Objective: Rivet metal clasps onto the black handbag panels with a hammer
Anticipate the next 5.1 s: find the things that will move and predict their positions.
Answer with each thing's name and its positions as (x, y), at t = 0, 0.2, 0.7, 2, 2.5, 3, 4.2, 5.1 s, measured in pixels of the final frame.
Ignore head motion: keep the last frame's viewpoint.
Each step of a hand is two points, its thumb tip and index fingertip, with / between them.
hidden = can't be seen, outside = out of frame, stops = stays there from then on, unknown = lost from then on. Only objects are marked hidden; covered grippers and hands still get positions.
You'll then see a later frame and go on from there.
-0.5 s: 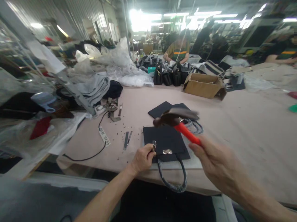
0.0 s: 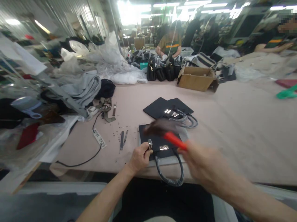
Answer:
claw hammer with orange and black handle: (182, 146) (201, 141) (217, 156) (217, 156) (217, 156) (217, 156) (217, 156) (222, 151)
black handbag panel with wrapped handle: (160, 141) (160, 141) (160, 141) (145, 149) (144, 150) (145, 150) (138, 146) (138, 146)
left hand: (150, 150)/(152, 150) (149, 150)/(152, 149) (150, 152)/(153, 150) (152, 143)/(153, 143) (152, 148)/(153, 147) (153, 147)/(155, 146) (153, 151)/(156, 148) (155, 151)/(158, 150)
right hand: (188, 145)/(192, 151) (196, 145)/(201, 154) (195, 148)/(194, 145) (161, 160)/(161, 163) (160, 160)/(159, 165) (160, 166)/(158, 165) (157, 161)/(158, 164) (216, 145)/(217, 152)

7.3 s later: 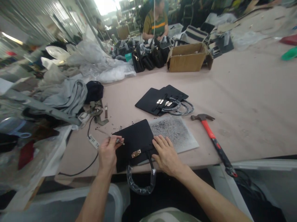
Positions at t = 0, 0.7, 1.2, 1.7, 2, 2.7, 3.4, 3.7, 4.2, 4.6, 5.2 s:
black handbag panel with wrapped handle: (135, 144) (140, 139) (152, 133) (151, 134) (152, 136) stops
two-pronged metal punch: (110, 136) (105, 153) stops
flat dark metal punch: (111, 144) (111, 144) (111, 144) (111, 144) (111, 144) (111, 144) (112, 139) (124, 140) (141, 142) (143, 143) (144, 145)
left hand: (116, 135)/(119, 138) (122, 152)/(123, 152) (142, 150)/(143, 145) (138, 153)/(144, 153) (137, 156)/(145, 154) (125, 148)/(130, 144) (118, 142)/(114, 145) (129, 143)/(126, 139) (145, 146)/(146, 143) (146, 147)/(147, 144) (147, 149)/(148, 146)
right hand: (155, 154)/(153, 141) (159, 151)/(155, 141) (167, 143)/(165, 139) (171, 143)/(165, 143) (175, 145)/(169, 149) (165, 148)/(163, 143) stops

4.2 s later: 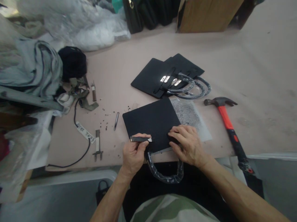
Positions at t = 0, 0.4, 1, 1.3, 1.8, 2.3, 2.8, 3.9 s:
flat dark metal punch: (141, 139) (142, 142) (144, 144) (145, 144) (141, 142) (144, 147) stops
left hand: (146, 141)/(147, 137) (147, 142)/(148, 139) (148, 144)/(149, 141) (149, 144)/(150, 140) (146, 143)/(148, 140) (148, 146)/(150, 143) (147, 145)/(149, 141) (147, 147)/(150, 145)
right hand: (171, 141)/(168, 135) (171, 141)/(168, 135) (171, 142)/(169, 136) (172, 140)/(172, 129) (170, 142)/(168, 131) (170, 142)/(167, 131) (170, 141)/(168, 131) (193, 154)/(192, 147)

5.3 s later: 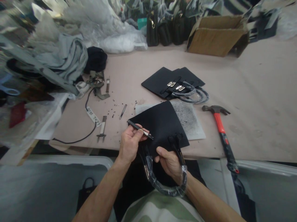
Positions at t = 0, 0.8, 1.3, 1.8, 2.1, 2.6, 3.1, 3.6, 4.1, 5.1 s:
claw hammer with orange and black handle: (221, 129) (221, 129) (221, 129) (221, 129) (221, 129) (221, 129) (221, 129) (221, 129) (226, 128) (292, 98)
black handbag panel with wrapped handle: (159, 128) (157, 127) (157, 128) (156, 127) (157, 126) (157, 125) (156, 122) stops
flat dark metal punch: (140, 129) (141, 132) (141, 131) (141, 133) (144, 131) (145, 129) (148, 127) (150, 128) stops
left hand: (144, 128)/(141, 127) (146, 133)/(145, 131) (146, 133)/(145, 131) (147, 136)/(147, 133) (149, 134)/(150, 132) (149, 132)/(151, 131) (149, 131)/(153, 130) (151, 132)/(154, 130) stops
right hand: (157, 147)/(157, 159) (157, 146)/(155, 158) (154, 150)/(153, 158) (154, 147)/(154, 157) (154, 145)/(153, 155) (153, 142)/(151, 152) (152, 139)/(150, 148) (203, 138)/(201, 137) (219, 132)/(224, 134) (219, 128)/(218, 138)

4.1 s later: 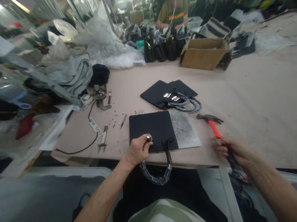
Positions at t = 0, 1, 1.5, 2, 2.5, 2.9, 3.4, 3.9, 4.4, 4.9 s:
claw hammer with orange and black handle: (219, 136) (246, 112) (174, 127) (170, 126) stops
flat dark metal punch: (148, 138) (150, 138) (149, 138) (145, 141) (142, 141) (145, 140) (149, 138) (155, 138) (128, 135) (144, 138)
left hand: (150, 142)/(153, 140) (151, 142)/(153, 141) (150, 142)/(153, 139) (148, 142)/(150, 141) (146, 142)/(148, 140) (150, 141)/(151, 139) (151, 141)/(155, 139) (155, 142)/(158, 141) (134, 135)/(134, 135) (148, 140)/(150, 138)
right hand: (213, 140)/(218, 142) (201, 136)/(203, 145) (168, 130)/(173, 133) (163, 134)/(170, 130) stops

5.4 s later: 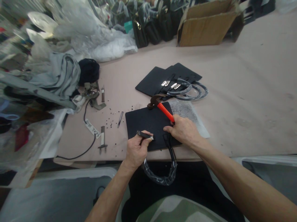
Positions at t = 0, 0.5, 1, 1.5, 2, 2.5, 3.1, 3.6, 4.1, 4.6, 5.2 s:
claw hammer with orange and black handle: (172, 119) (171, 119) (171, 119) (186, 114) (250, 134) (202, 150) (168, 121) stops
flat dark metal punch: (145, 135) (148, 136) (151, 138) (150, 140) (150, 140) (150, 140) (151, 140) (112, 124) (112, 128) (112, 133) (112, 133)
thin silver hole punch: (120, 120) (120, 120) (120, 120) (120, 120) (120, 120) (120, 120) (120, 120) (120, 120) (120, 120) (115, 116) (146, 133)
left hand: (150, 137)/(152, 136) (150, 138)/(153, 136) (152, 139)/(155, 137) (153, 139)/(157, 137) (154, 139)/(157, 137) (155, 139)/(157, 137) (156, 139)/(158, 137) (117, 129)/(118, 130) (116, 120)/(118, 122) (117, 112)/(118, 114) (147, 131)/(146, 131)
right hand: (165, 127)/(171, 122) (164, 127)/(172, 122) (165, 127)/(172, 122) (182, 113)/(187, 125) (227, 148)/(230, 157) (214, 156)/(221, 162) (164, 128)/(170, 126) stops

